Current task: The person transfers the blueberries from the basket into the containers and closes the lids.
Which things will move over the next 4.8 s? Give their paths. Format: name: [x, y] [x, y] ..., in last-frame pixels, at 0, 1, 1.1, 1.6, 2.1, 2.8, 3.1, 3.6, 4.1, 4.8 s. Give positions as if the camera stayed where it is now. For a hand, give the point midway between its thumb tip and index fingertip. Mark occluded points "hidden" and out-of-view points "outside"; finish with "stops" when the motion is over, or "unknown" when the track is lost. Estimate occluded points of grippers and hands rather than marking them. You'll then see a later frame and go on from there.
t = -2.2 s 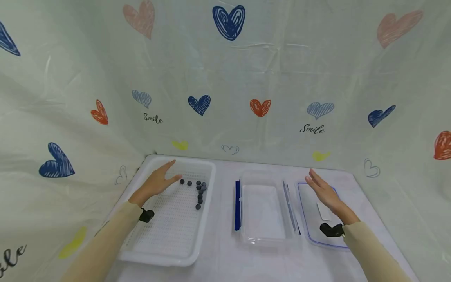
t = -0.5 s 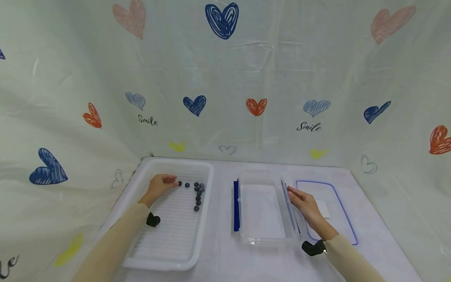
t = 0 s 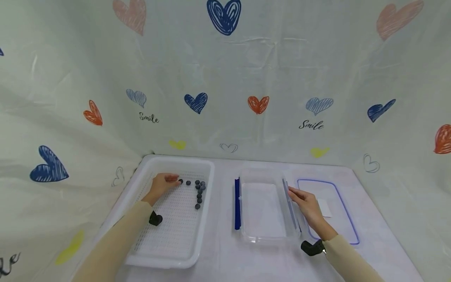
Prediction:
blueberry: [181, 181] [181, 181] [181, 181] [182, 181] [180, 178] [184, 172] [187, 170] [197, 168] [210, 167] [228, 171]
left hand: [175, 181] [177, 182] [177, 182] [178, 182] [175, 180] [179, 174] [182, 171] [192, 169] [205, 169] [224, 172]

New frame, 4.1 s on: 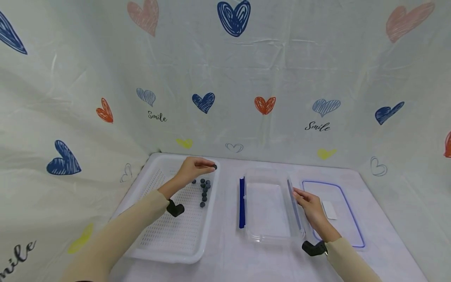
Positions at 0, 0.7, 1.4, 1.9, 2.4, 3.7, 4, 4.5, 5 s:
blueberry: [216, 166] [233, 170] [247, 171] [256, 177] [258, 182] [280, 190] stops
left hand: [211, 168] [230, 171] [244, 172] [253, 178] [257, 183] [253, 174] [247, 166] [236, 159] [224, 158]

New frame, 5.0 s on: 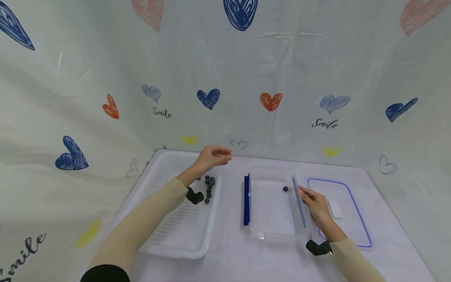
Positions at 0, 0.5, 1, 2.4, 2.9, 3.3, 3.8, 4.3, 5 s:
blueberry: [199, 179] [199, 179] [199, 179] [198, 177] [199, 176] [198, 176] [198, 173] [200, 165] [207, 159]
left hand: [228, 155] [213, 160] [201, 165] [196, 177] [197, 178] [195, 177] [195, 174] [196, 168] [204, 160]

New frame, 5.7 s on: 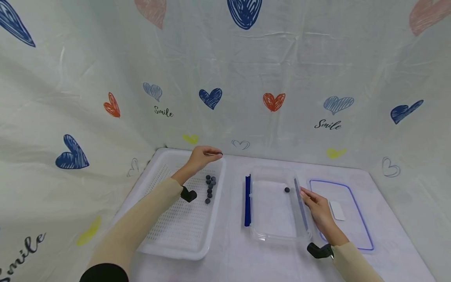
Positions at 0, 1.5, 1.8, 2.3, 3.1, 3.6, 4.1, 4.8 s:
blueberry: [222, 154] [260, 160] [264, 163] [268, 170] [275, 182] stops
left hand: [218, 155] [255, 161] [260, 164] [265, 171] [262, 169] [255, 162] [245, 158] [229, 155]

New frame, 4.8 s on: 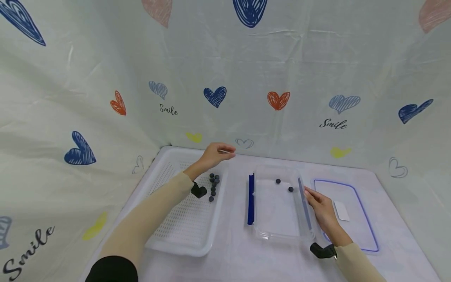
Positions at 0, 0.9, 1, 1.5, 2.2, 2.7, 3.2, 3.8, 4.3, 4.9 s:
left hand: [233, 153] [212, 163] [210, 164] [208, 170] [209, 175] [209, 175] [210, 175] [209, 175] [206, 176] [204, 172]

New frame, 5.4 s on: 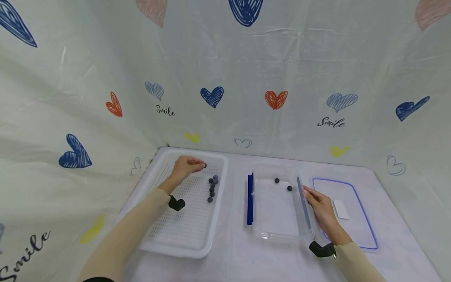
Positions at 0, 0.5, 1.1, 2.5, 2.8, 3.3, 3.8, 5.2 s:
blueberry: [205, 165] [215, 162] [229, 161] [260, 169] [265, 172] [268, 178] [275, 191] [275, 191]
left hand: [201, 165] [212, 162] [225, 160] [258, 169] [263, 172] [265, 178] [266, 177] [245, 155]

